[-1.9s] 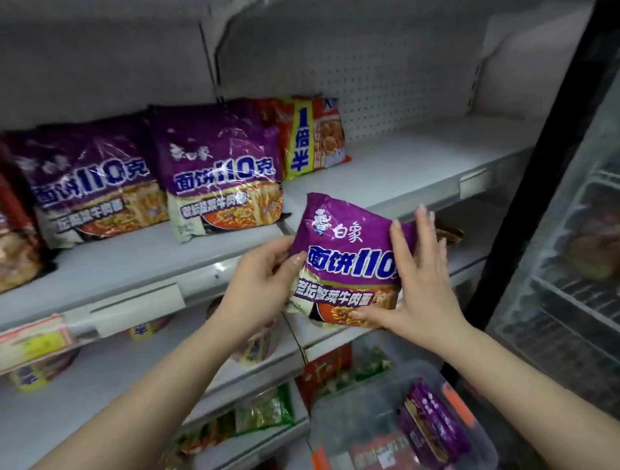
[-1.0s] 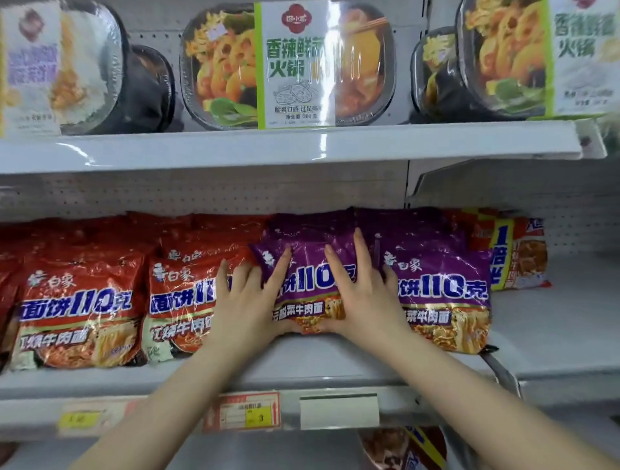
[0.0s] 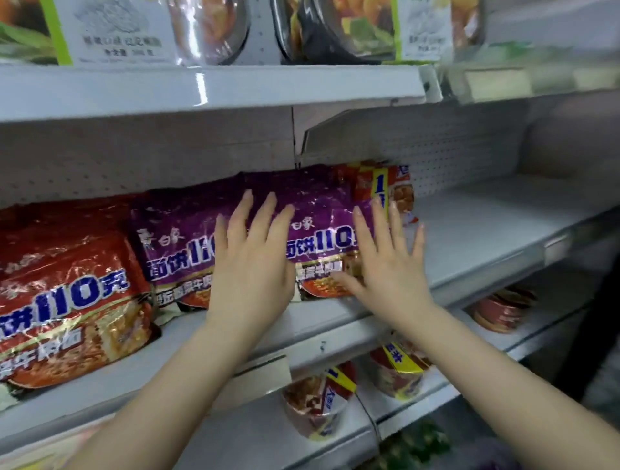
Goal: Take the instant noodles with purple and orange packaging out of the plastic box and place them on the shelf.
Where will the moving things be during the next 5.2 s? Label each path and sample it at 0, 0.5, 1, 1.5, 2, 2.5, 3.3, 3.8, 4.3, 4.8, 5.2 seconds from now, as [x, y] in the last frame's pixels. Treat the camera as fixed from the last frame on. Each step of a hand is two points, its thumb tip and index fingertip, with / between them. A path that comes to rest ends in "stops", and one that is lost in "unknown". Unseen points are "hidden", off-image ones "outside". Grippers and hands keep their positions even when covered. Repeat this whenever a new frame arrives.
purple instant noodle packet: outside outside outside outside [481, 462] [452, 356] [210, 272] [217, 264] [265, 273] [265, 273] [239, 275]
left hand: [278, 258]/[283, 207] [539, 424]/[547, 406] outside outside [491, 468]/[477, 445] [454, 365]/[425, 315] [210, 320]/[158, 245] [225, 299]/[200, 216] [412, 257]/[410, 219] [330, 277]/[338, 256] [330, 256]/[334, 230]
right hand: [331, 272]/[359, 209] [593, 443]/outside outside outside [490, 451]/[492, 416] [477, 410]/[502, 309] [235, 306]/[232, 222] [254, 280]/[265, 203] [483, 324]/[506, 286] [293, 336]/[292, 278] unknown

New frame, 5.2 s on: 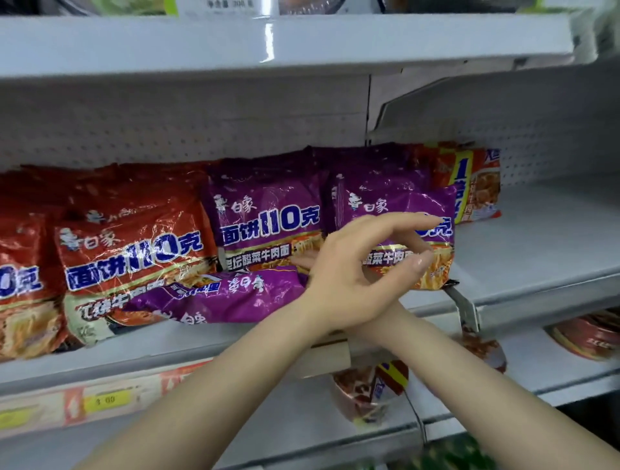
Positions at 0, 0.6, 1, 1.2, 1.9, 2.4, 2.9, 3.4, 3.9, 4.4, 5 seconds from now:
purple instant noodle packet: [309, 251] [274, 249] [273, 242] [274, 241] [253, 243] stops
purple instant noodle packet: outside outside outside outside outside outside outside outside [592, 467] [558, 316] [386, 240]
left hand: [415, 243]/[420, 215] [277, 262]/[249, 179] [266, 296]/[234, 201] [275, 291]/[254, 208] [418, 310]/[415, 214] outside outside outside outside/[570, 435] [571, 327]/[557, 221] [389, 297]/[354, 200]

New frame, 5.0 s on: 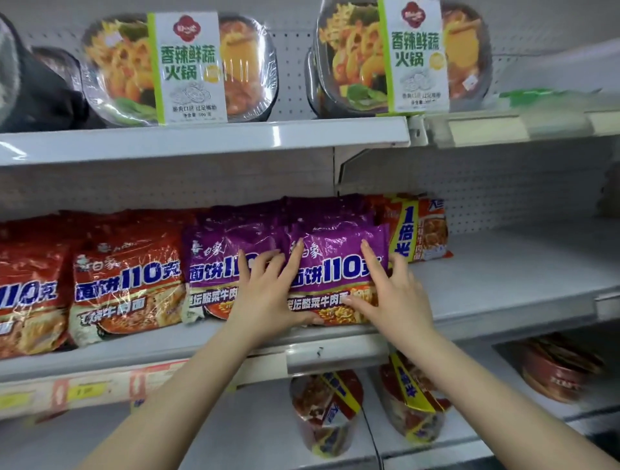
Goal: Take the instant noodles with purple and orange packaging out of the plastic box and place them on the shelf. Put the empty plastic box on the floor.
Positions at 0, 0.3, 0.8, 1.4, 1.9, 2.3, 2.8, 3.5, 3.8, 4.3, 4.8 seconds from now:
left hand: [324, 315]/[297, 236] [329, 316]/[300, 240] [390, 354]/[378, 270] outside outside outside outside outside unknown
right hand: [341, 294]/[366, 235] [341, 293]/[365, 240] [411, 342]/[439, 291] outside outside outside outside outside outside outside outside

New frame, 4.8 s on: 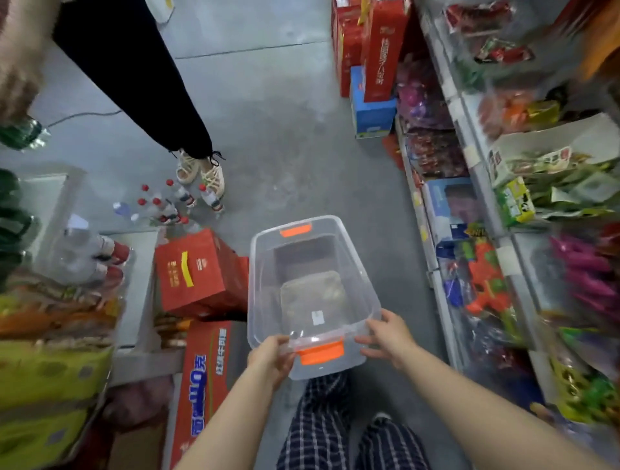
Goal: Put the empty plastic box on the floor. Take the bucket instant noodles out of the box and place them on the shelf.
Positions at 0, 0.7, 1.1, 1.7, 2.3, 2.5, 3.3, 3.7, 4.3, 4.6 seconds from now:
left hand: [288, 339]/[285, 341] [301, 285]/[272, 274] [402, 286]/[407, 229] outside unknown
right hand: [368, 321]/[365, 312] [348, 294]/[375, 280] [424, 317]/[465, 274] unknown

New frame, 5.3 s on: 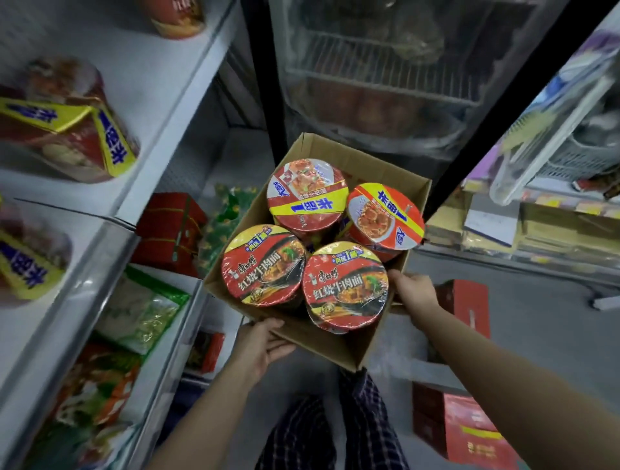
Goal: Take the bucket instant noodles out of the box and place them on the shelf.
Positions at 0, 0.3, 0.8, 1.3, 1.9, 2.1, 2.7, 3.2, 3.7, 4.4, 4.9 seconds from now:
cardboard box of bucket noodles: [320, 252] [279, 249] [257, 233] [274, 238] [297, 249] [295, 248] [310, 252] [310, 255] [298, 262] [271, 250] [277, 243]
left hand: [283, 323]/[284, 321] [253, 304]/[255, 303] [238, 288]/[243, 287] [226, 291]/[228, 291] [250, 297]/[244, 298] [248, 297]/[238, 297] [240, 300]/[205, 288] [221, 243]/[220, 247] [238, 226]/[238, 230] [208, 216]/[209, 220] [206, 220]/[189, 225]
right hand: [387, 274]/[387, 284] [333, 252]/[335, 261] [302, 217]/[313, 230] [318, 237]/[324, 247] [347, 261]/[347, 256] [343, 257]/[345, 252] [367, 251]/[368, 256] [371, 253]/[369, 258] [355, 246]/[352, 245] [327, 230]/[325, 226] [332, 230]/[339, 228]

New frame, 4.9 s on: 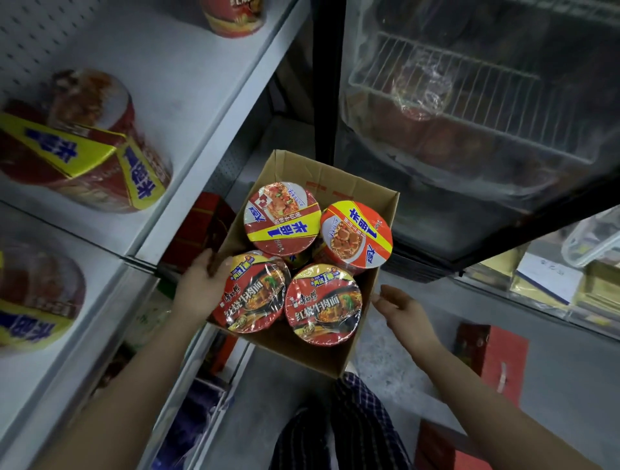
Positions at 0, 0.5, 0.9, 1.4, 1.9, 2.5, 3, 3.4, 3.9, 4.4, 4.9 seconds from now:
cardboard box of bucket noodles: [305, 264] [294, 221] stops
red noodle bucket with red-black lid: [324, 304] [323, 304] [324, 286] [310, 181] [266, 118] outside outside outside stops
left hand: [234, 255]/[216, 251] [303, 315]/[296, 338] [297, 291]/[291, 315] [264, 161]/[249, 179] [224, 79]/[228, 111] outside outside [235, 14]/outside [262, 217]/[258, 201] [240, 307]/[222, 316] [230, 307]/[229, 315]
right hand: [372, 290]/[379, 282] [349, 298]/[348, 291] [364, 271]/[358, 271] [377, 137]/[361, 150] [339, 40]/[317, 51] outside outside [265, 25]/outside [298, 164]/[293, 162] [266, 248]/[258, 242] [257, 267]/[243, 258]

